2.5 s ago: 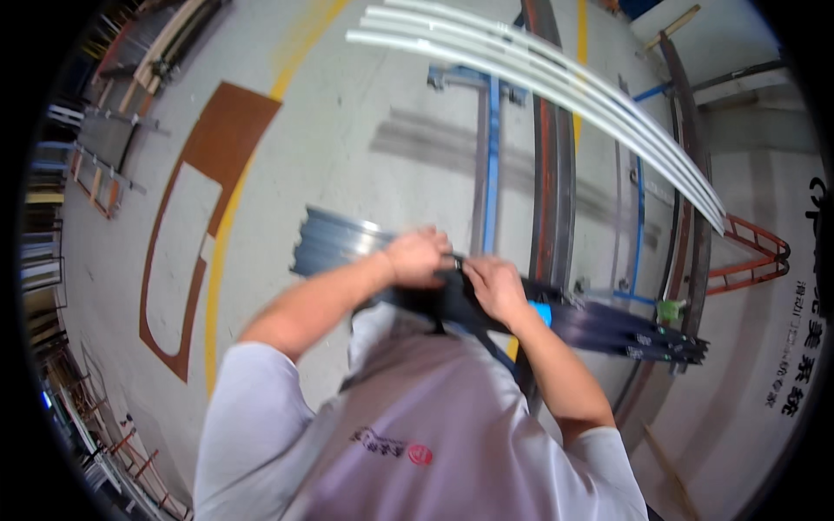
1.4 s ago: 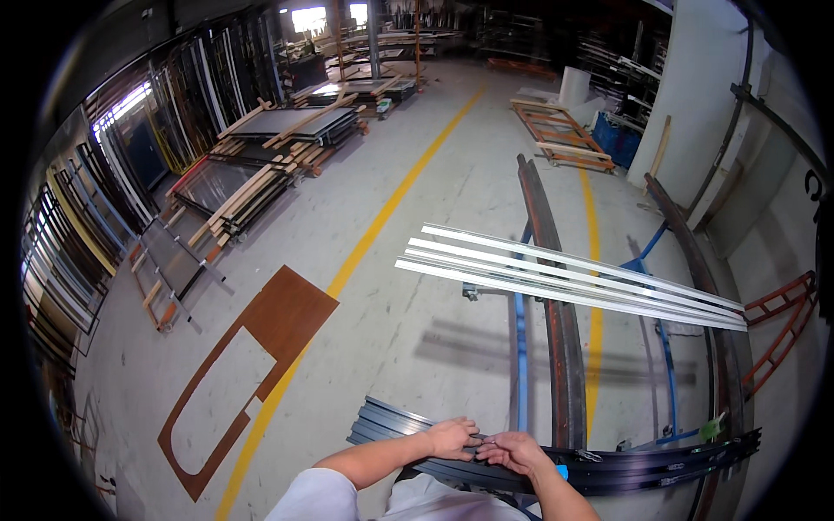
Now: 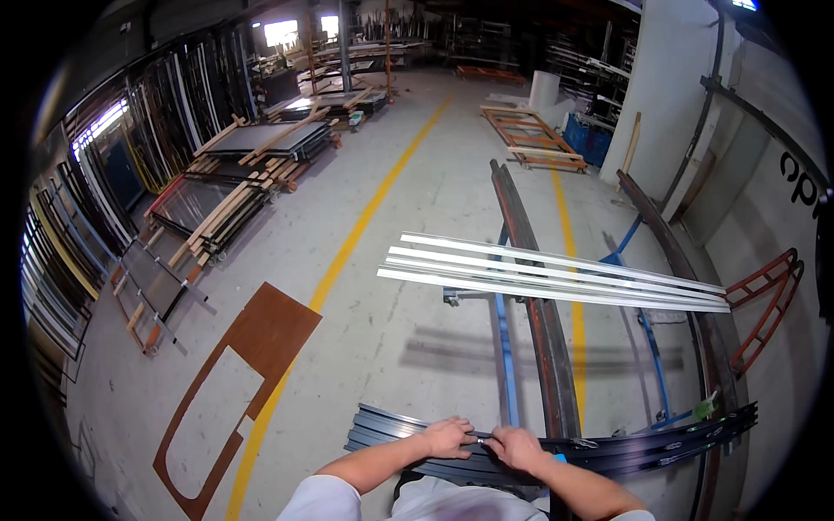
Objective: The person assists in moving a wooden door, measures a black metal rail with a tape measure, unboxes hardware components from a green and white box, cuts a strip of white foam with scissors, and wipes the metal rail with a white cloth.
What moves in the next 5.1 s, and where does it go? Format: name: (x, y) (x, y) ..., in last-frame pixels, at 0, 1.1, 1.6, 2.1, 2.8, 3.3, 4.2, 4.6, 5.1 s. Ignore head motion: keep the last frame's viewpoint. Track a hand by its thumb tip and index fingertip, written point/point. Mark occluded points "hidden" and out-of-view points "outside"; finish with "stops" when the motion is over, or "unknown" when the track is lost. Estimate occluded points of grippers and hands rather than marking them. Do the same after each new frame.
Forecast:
small thin metal tool: (480, 439) hidden hidden hidden (489, 433) (502, 433) hidden hidden hidden
left hand: (467, 456)/(474, 442) (465, 456)/(471, 442) (475, 450)/(482, 440) (484, 448)/(481, 446) (477, 437)/(474, 435) (501, 433)/(496, 440) unknown
right hand: (489, 439)/(495, 442) (477, 438)/(483, 439) (488, 436)/(484, 443) (488, 443)/(496, 445) (510, 434)/(531, 419) (539, 464)/(557, 455) outside unknown

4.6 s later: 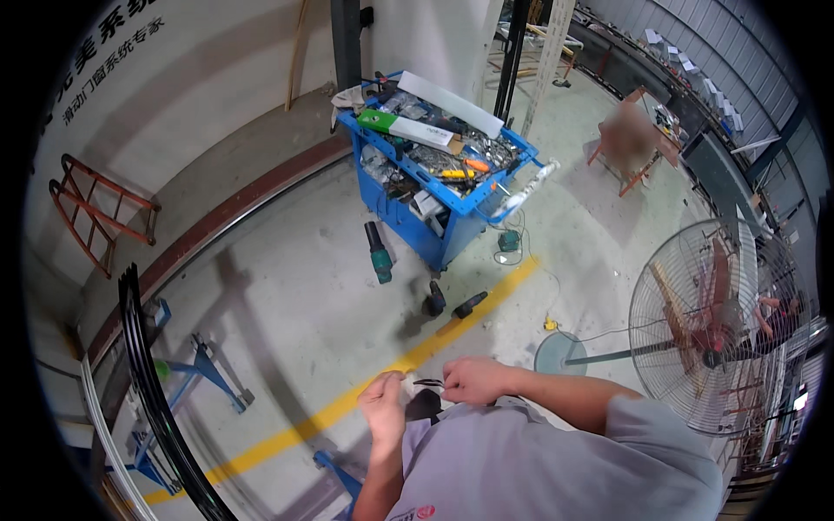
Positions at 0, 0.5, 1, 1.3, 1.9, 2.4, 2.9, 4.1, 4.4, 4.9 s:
green and white cardboard box: (408, 130) (408, 130) (408, 130) (404, 129) (415, 76) (394, 68) (380, 81) (406, 63) stops
black looped belt with metal fittings: hidden hidden hidden hidden hidden hidden hidden (501, 179) (524, 190) (496, 184)
left hand: (398, 382)/(405, 383) (316, 301)/(324, 305) (321, 160)/(327, 158) (370, 128)/(377, 120) (388, 86)/(405, 84) (393, 44)/(403, 40) (381, 51)/(386, 45) (398, 54)/(396, 63) stops
right hand: (447, 396)/(457, 397) (439, 187)/(444, 196) (436, 178)/(449, 175) (435, 159)/(444, 168) (416, 69)/(428, 73) (407, 103)/(428, 105) (496, 185)/(498, 190) (497, 172)/(500, 173) (497, 177)/(503, 183) (503, 170)/(504, 174)

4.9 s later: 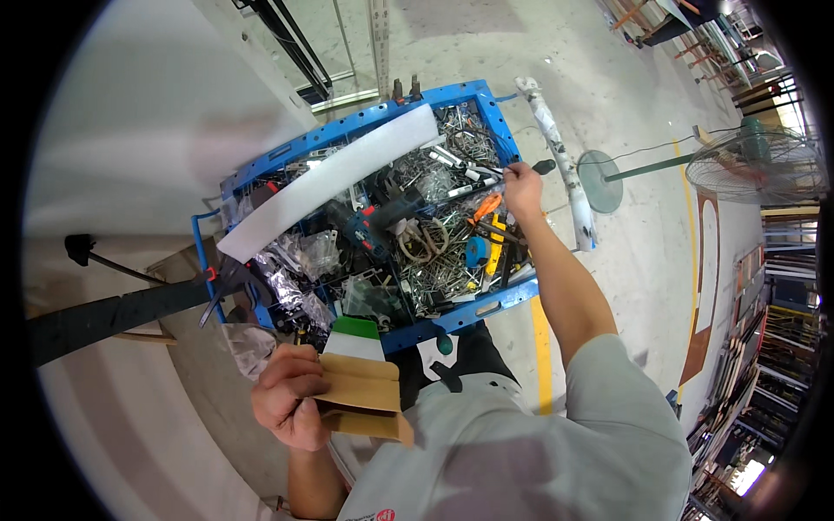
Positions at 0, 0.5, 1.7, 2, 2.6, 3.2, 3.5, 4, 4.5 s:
green and white cardboard box: (357, 376) (373, 393) (626, 395) (609, 344) (581, 349) (571, 336) (553, 321) (567, 297) (577, 267)
black looped belt with metal fittings: (480, 167) (636, 180) (605, 336) (600, 329) (589, 321) (579, 314) stops
left hand: (321, 404)/(324, 381) (374, 447)/(350, 394) (621, 409)/(636, 386) (609, 355)/(615, 338) (591, 360)/(594, 342) (571, 338)/(573, 326) (571, 313)/(569, 308) (575, 275)/(568, 262) (616, 277)/(611, 267)
right hand: (509, 170)/(511, 170) (667, 198)/(661, 195) (628, 353)/(626, 351) (598, 339)/(599, 336) (527, 260)/(520, 255) (583, 323)/(584, 322) (570, 319)/(572, 300) (600, 310)/(597, 303) (589, 279)/(577, 271)

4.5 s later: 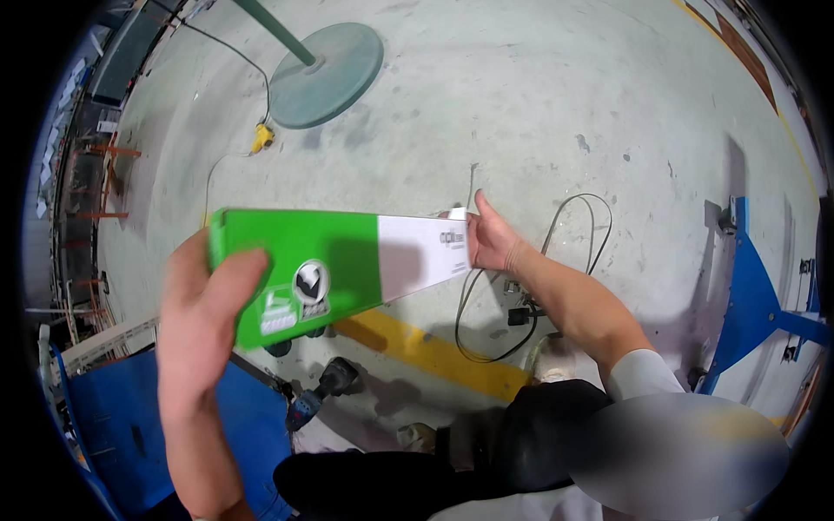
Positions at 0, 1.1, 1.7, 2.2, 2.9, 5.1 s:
green and white cardboard box: (349, 264) (273, 187) (329, 185) (284, 193) (278, 192) (285, 233)
left hand: (243, 255)/(242, 236) (82, 178)/(106, 143) (215, 183)/(243, 151) (253, 217)/(273, 194) (234, 220)/(258, 185) (231, 233)/(242, 208)
right hand: (476, 195)/(440, 215) (349, 204)/(329, 153) (350, 187)/(344, 119) (363, 254)/(364, 212) (359, 224)/(348, 160) (468, 258)/(459, 240)

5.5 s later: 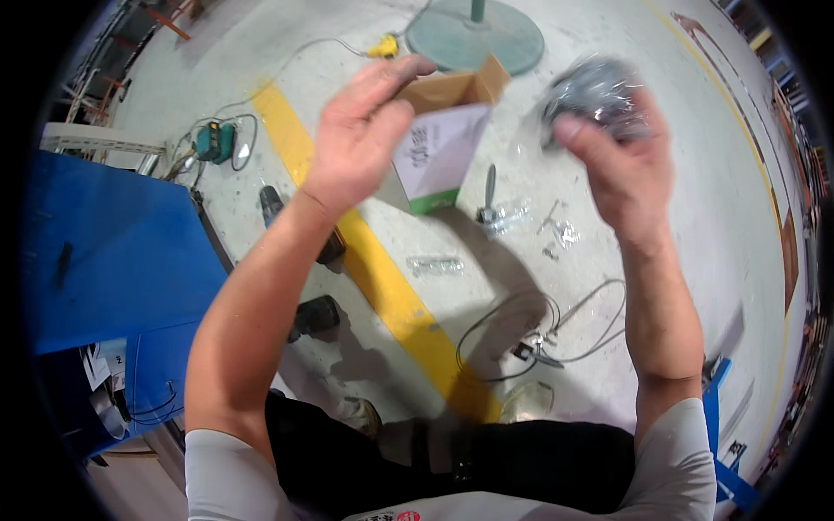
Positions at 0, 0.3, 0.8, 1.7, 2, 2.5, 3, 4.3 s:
bulky plastic bag of dark hardware: (597, 102) (439, 64) (445, 80) hidden hidden hidden hidden hidden
clear plastic bag of fittings: (506, 218) (506, 218) (506, 218) (603, 74) (435, 80) (437, 83) (463, 76) hidden
black block fitting with gray stem: (489, 202) (489, 202) (489, 202) (489, 202) (489, 202) (489, 202) (517, 150) hidden
left hand: (396, 103)/(426, 74) (392, 111)/(403, 58) (392, 87)/(415, 52) (407, 99)/(435, 91) (404, 88)/(435, 57) (393, 96)/(411, 71) (408, 91)/(434, 81) (381, 71)/(416, 55)
right hand: (560, 129)/(565, 77) (439, 71)/(441, 47) (457, 104)/(461, 77) (580, 121)/(579, 99) (473, 69)/(472, 64) (558, 62)/(547, 57) (531, 159)/(532, 141) (449, 272)/(450, 251)

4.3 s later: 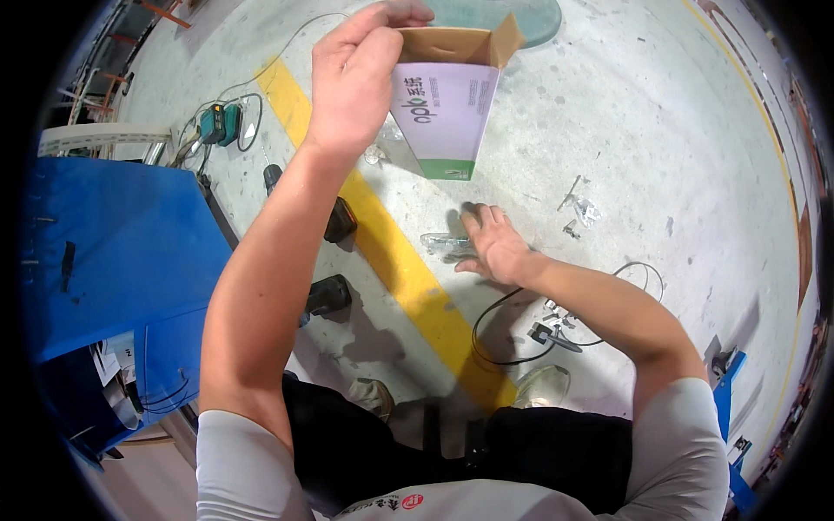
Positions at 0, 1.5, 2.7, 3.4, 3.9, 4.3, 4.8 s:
green and white cardboard box: (443, 107) (431, 104) (415, 105) (404, 102) (410, 101) (458, 111) (466, 120)
small silver metal bracket: (571, 229) (571, 229) (598, 237) (595, 256) (603, 269) (656, 231) hidden
small silver metal bracket: (550, 306) (550, 306) (550, 306) (595, 260) (601, 262) (687, 228) outside
left hand: (383, 38)/(421, 20) (368, 19)/(384, 6) (337, 33)/(353, 18) (317, 22)/(334, 7) (324, 8)/outside (404, 44)/(430, 35) (428, 50)/(461, 26)
right hand: (464, 251)/(466, 228) (559, 300)/(561, 296) (591, 246)/(588, 238) (579, 253)/(574, 258) (583, 259)/(582, 269) (629, 215)/(630, 225) (507, 47)/(511, 19)

